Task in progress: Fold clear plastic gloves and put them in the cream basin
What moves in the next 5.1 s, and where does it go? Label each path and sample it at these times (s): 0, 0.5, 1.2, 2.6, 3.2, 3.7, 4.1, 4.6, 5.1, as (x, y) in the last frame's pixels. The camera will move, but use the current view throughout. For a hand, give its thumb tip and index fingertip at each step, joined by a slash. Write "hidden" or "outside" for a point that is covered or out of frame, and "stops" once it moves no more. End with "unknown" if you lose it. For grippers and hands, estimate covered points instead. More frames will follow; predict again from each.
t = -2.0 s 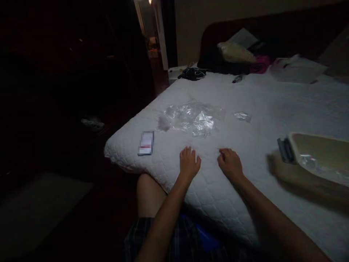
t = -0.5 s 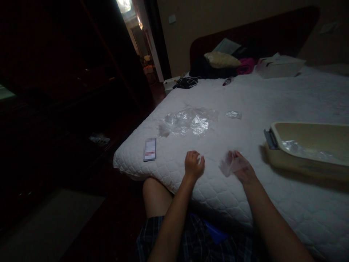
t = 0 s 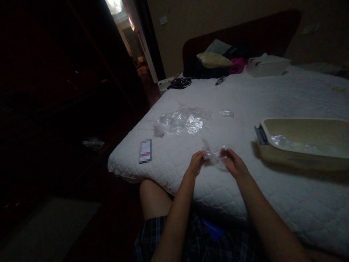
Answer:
clear plastic glove: (214, 156) (211, 157) (211, 158) (210, 157) (211, 160) (217, 164) (222, 166) (214, 176) (218, 167)
left hand: (207, 152)/(207, 154) (196, 147)/(199, 150) (197, 148)/(202, 149) (198, 151)/(199, 154) (201, 152)/(200, 154) (195, 149)/(200, 149) (200, 152)/(207, 152) (203, 155)/(207, 155) (214, 163)/(212, 154)
right hand: (226, 150)/(228, 150) (231, 149)/(227, 150) (219, 156)/(220, 151) (226, 151)/(225, 150) (222, 153)/(223, 150) unknown

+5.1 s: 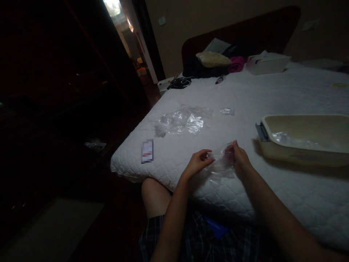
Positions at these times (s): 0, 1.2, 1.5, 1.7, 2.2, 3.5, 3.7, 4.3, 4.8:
clear plastic glove: (220, 164) (222, 158) (217, 165) (216, 160) (214, 159) (214, 153) stops
left hand: (216, 161)/(213, 152) (201, 136)/(203, 139) (198, 141)/(199, 143) (196, 142)/(198, 143) (199, 142)/(197, 141) (195, 164)/(199, 162) (195, 165)/(199, 162) (197, 166)/(200, 163) (197, 165)/(197, 157)
right hand: (235, 140)/(228, 149) (237, 136)/(233, 131) (226, 139)/(226, 138) (226, 142)/(226, 141) (233, 146)/(235, 143) (198, 179)/(198, 174) (200, 174)/(199, 175) (199, 168)/(197, 166) (200, 159)/(200, 160)

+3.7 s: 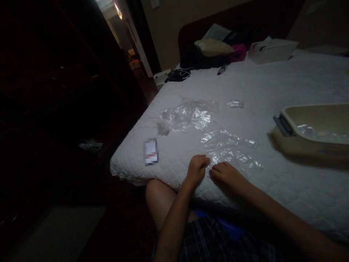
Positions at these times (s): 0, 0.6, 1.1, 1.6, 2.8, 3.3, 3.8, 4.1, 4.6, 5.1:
left hand: (207, 164)/(212, 161) (209, 166)/(212, 163) (209, 164)/(209, 156) (206, 160)/(207, 159) (203, 159)/(204, 155) (212, 166)/(214, 163) (207, 169)/(212, 165) (206, 170)/(212, 166) (207, 170)/(212, 168) (210, 169)/(214, 166)
right hand: (214, 175)/(212, 176) (214, 169)/(211, 167) (215, 159)/(214, 160) (216, 155)/(217, 152) (222, 164)/(217, 160) (223, 174)/(215, 171) (224, 182)/(214, 177) (222, 179)/(215, 178) (217, 161)/(214, 161) (216, 154)/(213, 148)

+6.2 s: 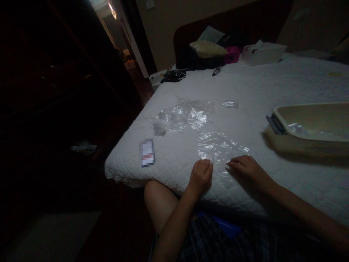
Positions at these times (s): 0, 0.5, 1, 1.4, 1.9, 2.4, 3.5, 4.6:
left hand: (209, 171)/(214, 165) (213, 173)/(217, 166) (213, 173)/(217, 166) (213, 173)/(217, 167) (213, 173)/(217, 167) (212, 173)/(216, 168) (223, 170)/(225, 166) (224, 171)/(225, 168)
right hand: (232, 168)/(227, 164) (231, 173)/(222, 172) (222, 154)/(216, 147) (219, 152)/(218, 152) (215, 148)/(215, 144) (231, 152)/(229, 149) (240, 168)/(234, 164) (230, 155)/(228, 151)

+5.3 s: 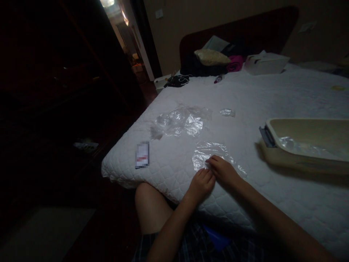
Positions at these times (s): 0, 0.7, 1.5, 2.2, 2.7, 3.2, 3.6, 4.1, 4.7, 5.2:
left hand: (213, 179)/(215, 177) (214, 183)/(214, 179) (240, 171)/(239, 173) (232, 166)/(235, 168) (225, 163)/(226, 164) (221, 160)/(222, 161) (222, 159)/(222, 156) (224, 163)/(224, 162) (192, 151)/(193, 154) (199, 150)/(199, 152)
right hand: (212, 165)/(205, 164) (224, 156)/(221, 153) (246, 156)/(245, 153) (234, 163)/(229, 161) (231, 161)/(229, 159) (233, 160)/(231, 161) (235, 158)/(233, 159) (231, 163)/(227, 162) (237, 154)/(234, 158) (234, 151)/(228, 152)

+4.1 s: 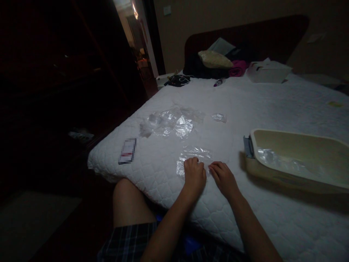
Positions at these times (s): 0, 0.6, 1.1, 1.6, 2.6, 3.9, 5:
clear plastic glove: (195, 160) (195, 165) (195, 165) (196, 168) (195, 170) (200, 170) (201, 172)
left hand: (203, 168)/(204, 168) (175, 153)/(176, 157) (182, 153)/(183, 154) (183, 155)/(183, 155) (176, 157)/(180, 157) (184, 165)/(183, 166) (187, 167)/(187, 165)
right hand: (211, 169)/(207, 168) (218, 161)/(216, 164) (215, 157)/(211, 158) (212, 159)/(213, 159) (217, 163)/(214, 162) (211, 170)/(212, 174) (214, 172)/(214, 170)

